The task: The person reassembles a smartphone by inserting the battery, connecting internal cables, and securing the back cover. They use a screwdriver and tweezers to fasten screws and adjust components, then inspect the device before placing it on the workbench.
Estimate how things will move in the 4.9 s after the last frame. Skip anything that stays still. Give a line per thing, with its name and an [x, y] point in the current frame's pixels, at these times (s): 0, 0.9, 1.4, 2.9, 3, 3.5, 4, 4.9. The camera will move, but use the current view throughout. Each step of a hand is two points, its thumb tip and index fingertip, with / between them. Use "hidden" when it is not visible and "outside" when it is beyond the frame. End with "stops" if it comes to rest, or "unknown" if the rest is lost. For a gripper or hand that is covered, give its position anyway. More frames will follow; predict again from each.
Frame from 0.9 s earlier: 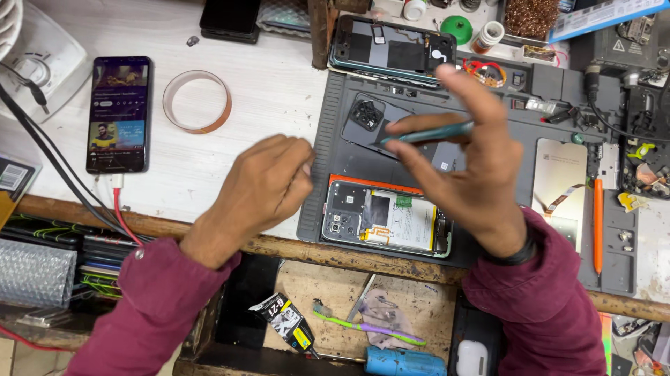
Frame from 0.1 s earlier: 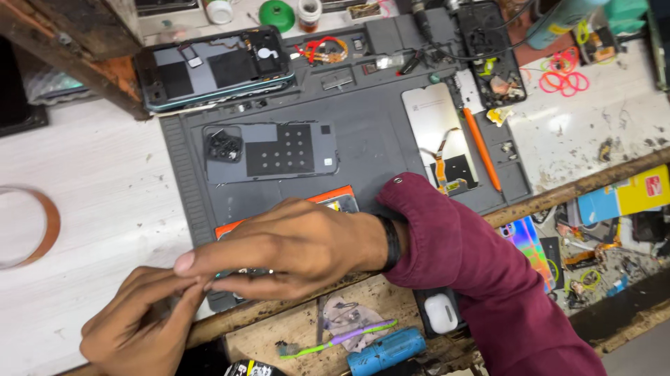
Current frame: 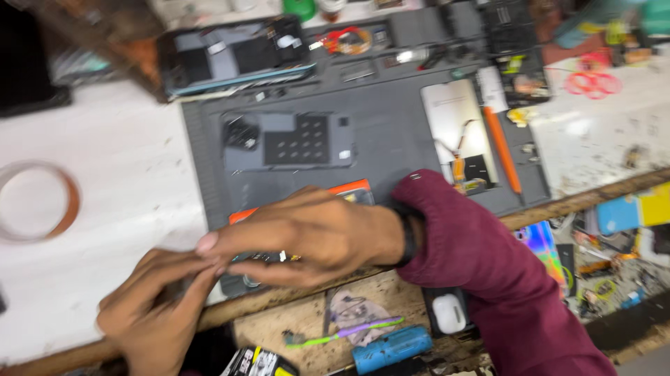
teal precision screwdriver: hidden hidden [237, 249] [243, 262] [244, 276] [234, 301] [226, 313] hidden
left hand: [218, 263]/[206, 252] [227, 286]/[236, 269] [244, 295]/[231, 281] [222, 304]/[202, 283] [218, 304]/[200, 281] [221, 294]/[201, 269] [223, 292]/[205, 266] [228, 300]/[211, 244]
right hand: [240, 272]/[223, 235] [238, 289]/[202, 277] [220, 272]/[208, 236] [237, 275]/[212, 229] [241, 284]/[207, 246] [243, 312]/[191, 293] [236, 315]/[191, 310] [245, 302]/[208, 298]

